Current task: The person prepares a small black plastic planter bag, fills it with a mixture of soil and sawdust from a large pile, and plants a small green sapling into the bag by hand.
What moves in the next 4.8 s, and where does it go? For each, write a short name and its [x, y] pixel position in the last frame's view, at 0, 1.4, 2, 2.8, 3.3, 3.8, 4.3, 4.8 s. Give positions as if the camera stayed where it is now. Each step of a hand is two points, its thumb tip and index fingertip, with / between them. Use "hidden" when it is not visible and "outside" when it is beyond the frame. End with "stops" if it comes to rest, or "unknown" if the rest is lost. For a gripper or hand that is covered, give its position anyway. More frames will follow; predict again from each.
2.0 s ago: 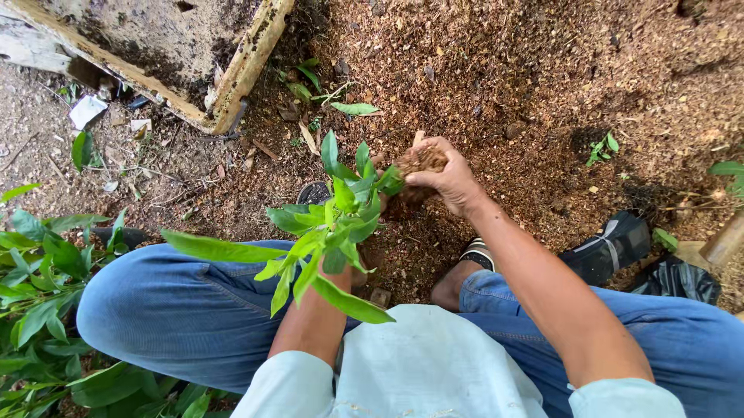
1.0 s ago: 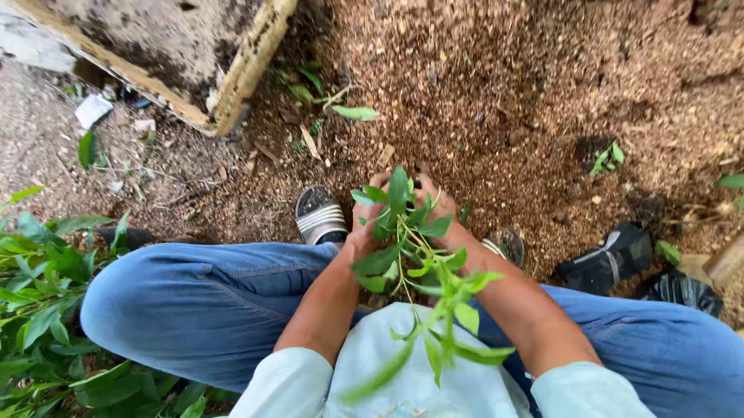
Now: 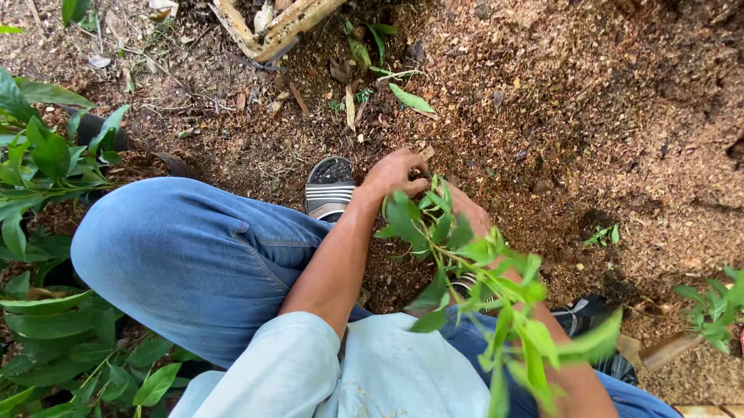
green sapling: [477, 273] [522, 227] [485, 202] [496, 218] [398, 108] [413, 115] [397, 122] [382, 136]
small black planter bag: [421, 188] [417, 199] [414, 214] [422, 209] [405, 210] [418, 207] [410, 220] [408, 227]
left hand: [424, 182]/[420, 169] [408, 178]/[411, 176] [411, 186]/[409, 179] [417, 236]/[426, 175] [416, 213]/[409, 180] [422, 212]/[423, 182] [399, 214]/[409, 200] [407, 213]/[409, 199]
right hand: [446, 214]/[454, 185] [430, 209]/[419, 183] [425, 220]/[428, 192] [423, 219]/[433, 185] [434, 249]/[450, 202] [444, 226]/[450, 202] [437, 213]/[435, 191] [429, 210]/[428, 198]

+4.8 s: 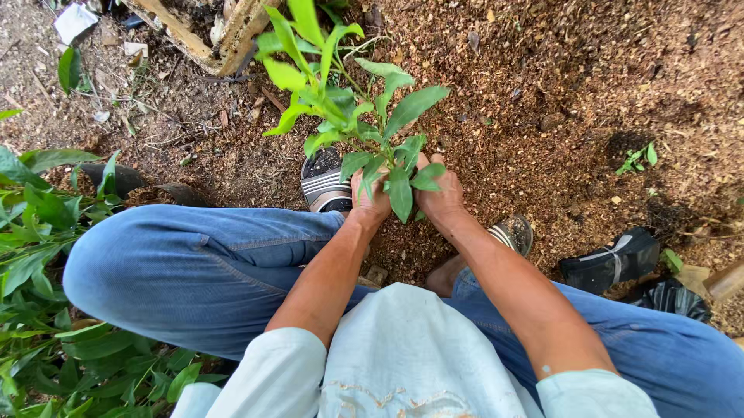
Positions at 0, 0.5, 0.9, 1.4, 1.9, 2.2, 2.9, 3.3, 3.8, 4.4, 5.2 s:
green sapling: [355, 116] [359, 140] [435, 159] [431, 181] [428, 190] [432, 171] [491, 204] [518, 177] [456, 147] [445, 145] [474, 133]
left hand: [401, 184]/[398, 171] [377, 163]/[373, 156] [383, 166]/[387, 167] [396, 170]/[392, 157] [389, 176]/[389, 158] [388, 170]/[390, 164] [390, 174]/[389, 170] [389, 165]/[381, 174] [387, 171]/[387, 172] [395, 174]/[399, 165] [400, 172]/[393, 170]
right hand: [419, 176]/[416, 164] [420, 200]/[415, 173] [416, 183]/[412, 166] [423, 179]/[419, 163] [431, 184]/[426, 170] [410, 183]/[405, 169] [417, 190]/[411, 177] [425, 193]/[418, 181] [413, 188]/[406, 171] [419, 188]/[416, 174] [420, 178]/[413, 175]

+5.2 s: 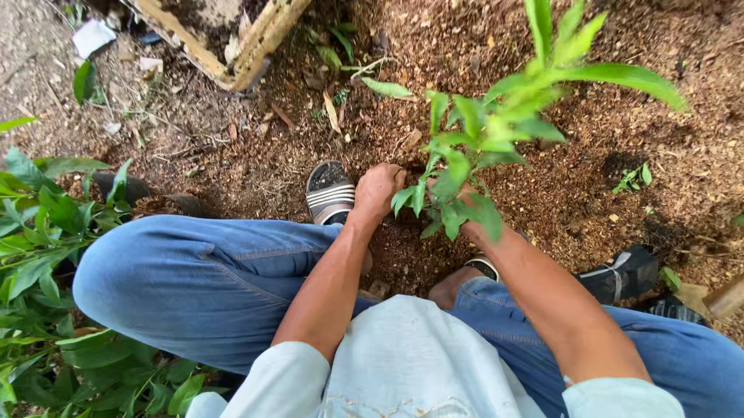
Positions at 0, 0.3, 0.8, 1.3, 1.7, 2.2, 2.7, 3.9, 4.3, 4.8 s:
green sapling: [482, 134] [416, 157] [435, 151] [424, 150] [424, 158] [429, 159] [427, 130] [458, 157] [429, 195] [538, 196]
left hand: [406, 172]/[399, 169] [394, 172]/[401, 160] [398, 176]/[399, 161] [395, 177]/[396, 163] [401, 195]/[407, 177] [400, 197]/[404, 176] [414, 199]/[416, 168] [405, 185]/[406, 170] [401, 181]/[407, 167] [412, 173]/[411, 158]
right hand: [427, 178]/[419, 174] [438, 180]/[434, 173] [438, 184]/[433, 171] [440, 195]/[437, 176] [467, 189]/[460, 172] [430, 199]/[430, 186] [478, 232]/[491, 178] [442, 190]/[441, 165] [449, 204]/[448, 179] [454, 199]/[451, 179]

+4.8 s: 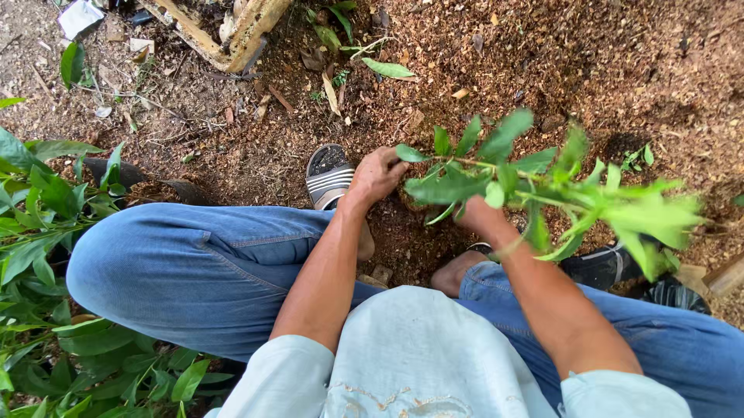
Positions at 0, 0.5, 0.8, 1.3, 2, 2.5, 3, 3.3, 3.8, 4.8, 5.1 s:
green sapling: [535, 192] [510, 199] [501, 200] [535, 184] [486, 129] [477, 130] [457, 140] [437, 137] [415, 132] [564, 113] [576, 106]
small black planter bag: [421, 188] [423, 177] [419, 182] [418, 173] [412, 192] [425, 204] [401, 198] [402, 205] [427, 199] [481, 188] [506, 194]
left hand: [408, 168]/[407, 153] [416, 158]/[420, 147] [413, 158]/[408, 151] [401, 152]/[400, 163] [402, 168]/[398, 159] [406, 215]/[412, 198] [390, 179]/[387, 167] [387, 164]/[392, 163] [404, 172]/[404, 153] [486, 147]/[472, 130] [504, 177]/[512, 122]
right hand: [451, 195]/[447, 175] [454, 178]/[447, 164] [432, 185]/[426, 170] [424, 177]/[417, 173] [424, 193]/[412, 166] [429, 160]/[422, 157] [423, 184]/[422, 163] [451, 164]/[430, 165] [451, 155]/[429, 168] [546, 176]/[520, 168] [614, 174]/[593, 162]

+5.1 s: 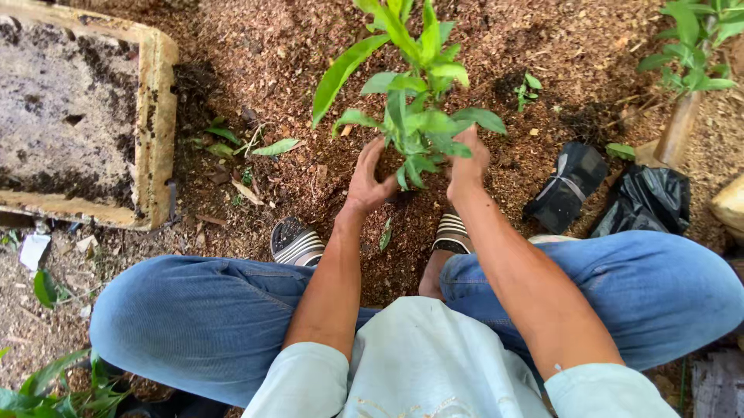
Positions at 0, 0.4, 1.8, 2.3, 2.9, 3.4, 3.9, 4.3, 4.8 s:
green sapling: [413, 99] [373, 82] [362, 120] [299, 166] [313, 134] [303, 164] [306, 183] [309, 151] [312, 149]
small black planter bag: [416, 183] [383, 183] [393, 200] [389, 187] [399, 180] [376, 195] [386, 188] [395, 181] [396, 177]
left hand: [401, 172]/[383, 134] [413, 171]/[383, 133] [413, 173]/[407, 158] [400, 179]/[390, 187] [400, 172]/[370, 154] [382, 173]/[393, 174] [397, 172]/[393, 167] [404, 165]/[390, 149] [402, 172]/[402, 151]
right hand: [472, 123]/[460, 124] [686, 23]/[688, 34] [656, 211]/[651, 199] [407, 156]/[401, 150] [415, 185]/[411, 181] [463, 131]/[444, 103] [457, 90]/[466, 51] [434, 132]/[427, 112] [407, 167]/[390, 151]

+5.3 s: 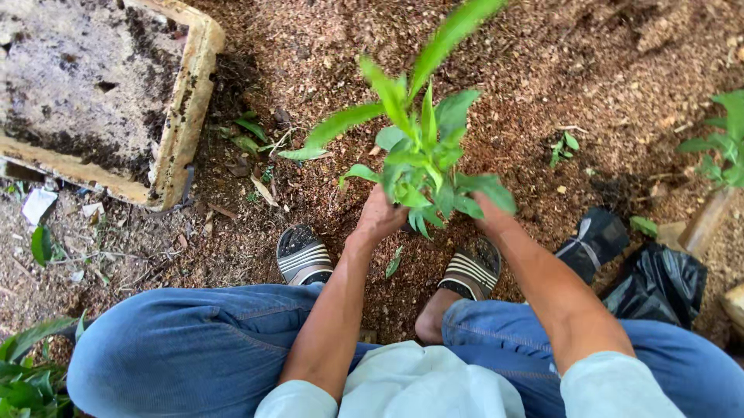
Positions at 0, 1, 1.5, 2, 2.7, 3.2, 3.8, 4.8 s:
green sapling: [421, 151] [427, 203] [478, 191] [529, 211] [533, 209] [543, 228] [551, 178] [532, 154]
small black planter bag: [428, 215] [433, 210] [435, 208] [429, 204] [437, 203] [446, 215] [459, 207] [444, 197]
left hand: [411, 200]/[406, 169] [415, 204]/[408, 184] [412, 188]/[408, 163] [409, 195]/[400, 177] [432, 204]/[428, 165] [441, 206]/[443, 185] [435, 210]/[434, 175] [437, 206]/[427, 180]
right hand: [463, 193]/[464, 184] [457, 189]/[455, 177] [456, 180]/[451, 168] [469, 178]/[464, 169] [466, 201]/[459, 185] [462, 199]/[448, 192] [471, 181]/[465, 176] [456, 207]/[457, 190]

